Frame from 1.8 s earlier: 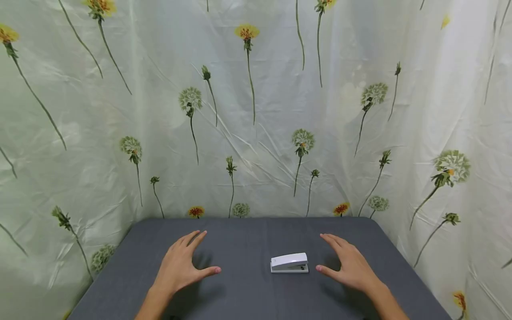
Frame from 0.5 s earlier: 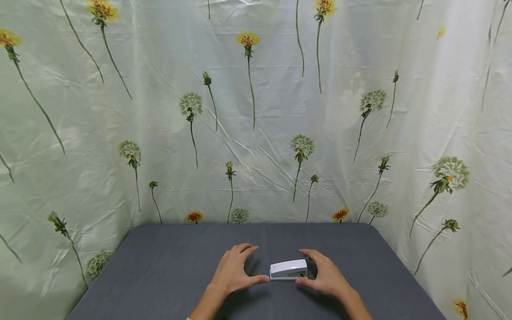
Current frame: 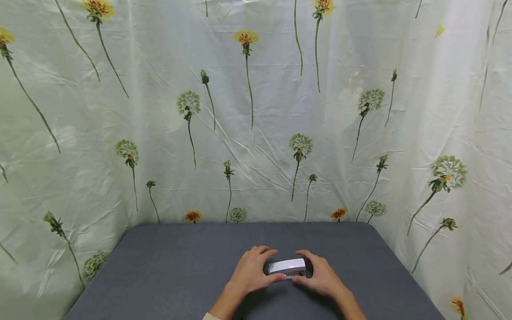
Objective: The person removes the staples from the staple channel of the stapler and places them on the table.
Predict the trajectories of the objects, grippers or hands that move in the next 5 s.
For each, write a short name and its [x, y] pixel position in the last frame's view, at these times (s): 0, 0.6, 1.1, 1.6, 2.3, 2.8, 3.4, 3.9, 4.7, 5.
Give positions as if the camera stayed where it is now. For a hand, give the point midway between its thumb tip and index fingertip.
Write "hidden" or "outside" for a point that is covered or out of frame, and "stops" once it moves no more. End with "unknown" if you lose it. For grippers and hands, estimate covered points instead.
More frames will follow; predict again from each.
white stapler: [285, 269] [287, 268] [290, 268] [290, 268] [288, 268] [284, 270] [282, 269] [278, 269] [275, 270] [273, 269]
left hand: [279, 265] [291, 268] [291, 269] [291, 267] [287, 263] [280, 260] [274, 259] [266, 263] [255, 266] [252, 269]

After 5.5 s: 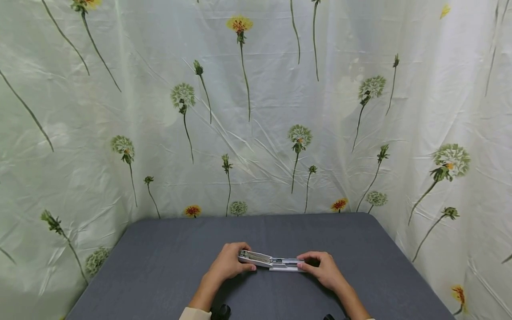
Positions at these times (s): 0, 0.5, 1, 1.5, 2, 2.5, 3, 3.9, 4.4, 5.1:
white stapler: [273, 262] [274, 263] [282, 264] [282, 264] [284, 265] [284, 264] [287, 265] [285, 266] [277, 265] [274, 263]
silver strip of staples: [278, 260] [278, 260] hidden hidden hidden hidden [281, 257] [283, 258] [277, 256] [266, 252]
left hand: [252, 264] [263, 253] [277, 263] [277, 266] [280, 264] [282, 264] [284, 261] [282, 263] [275, 259] [264, 256]

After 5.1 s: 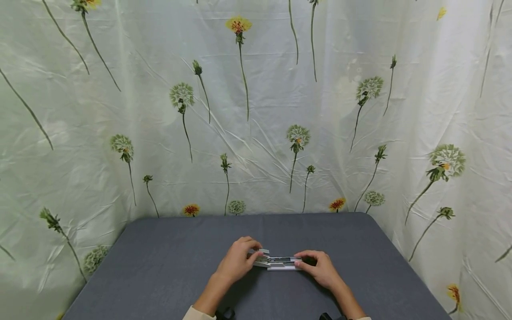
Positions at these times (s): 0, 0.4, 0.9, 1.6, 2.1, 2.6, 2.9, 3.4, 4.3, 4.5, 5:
silver strip of staples: [264, 251] [259, 252] [247, 252] [225, 250] [223, 256] [223, 263] stops
left hand: [261, 255] [255, 255] [244, 255] [221, 253] [219, 259] [218, 265] [217, 266] [216, 269] [217, 263] [219, 258] [237, 250]

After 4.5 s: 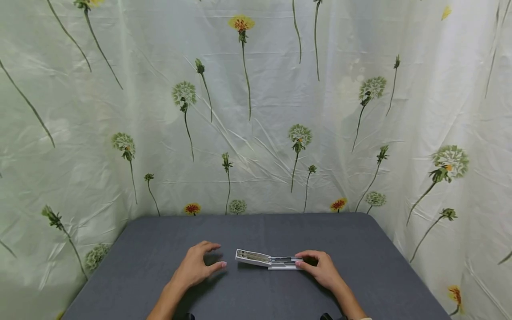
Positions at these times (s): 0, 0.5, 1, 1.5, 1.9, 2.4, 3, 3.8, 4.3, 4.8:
white stapler: [270, 261] [271, 261] [271, 261] [273, 262] [280, 263] [289, 265] [291, 265] [292, 266] [254, 258] [253, 259]
left hand: [220, 257] [238, 249] [257, 249] [271, 250] [278, 257] [288, 263] [288, 263] [291, 262] [292, 261] [295, 260]

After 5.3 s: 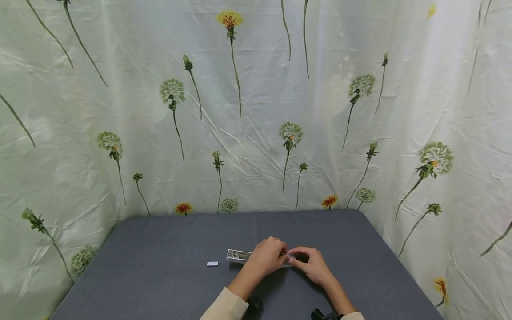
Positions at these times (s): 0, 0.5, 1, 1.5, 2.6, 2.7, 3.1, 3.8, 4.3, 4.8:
white stapler: [244, 257] [281, 263] [272, 261] [265, 260] stops
silver strip of staples: [288, 254] [284, 255] [275, 250] [263, 246] [228, 241] [224, 241] [211, 244] [197, 252] [197, 259] [197, 262]
left hand: [286, 259] [280, 257] [272, 254] [258, 250] [223, 246] [219, 245] [206, 248] [190, 257] [190, 263] [191, 266]

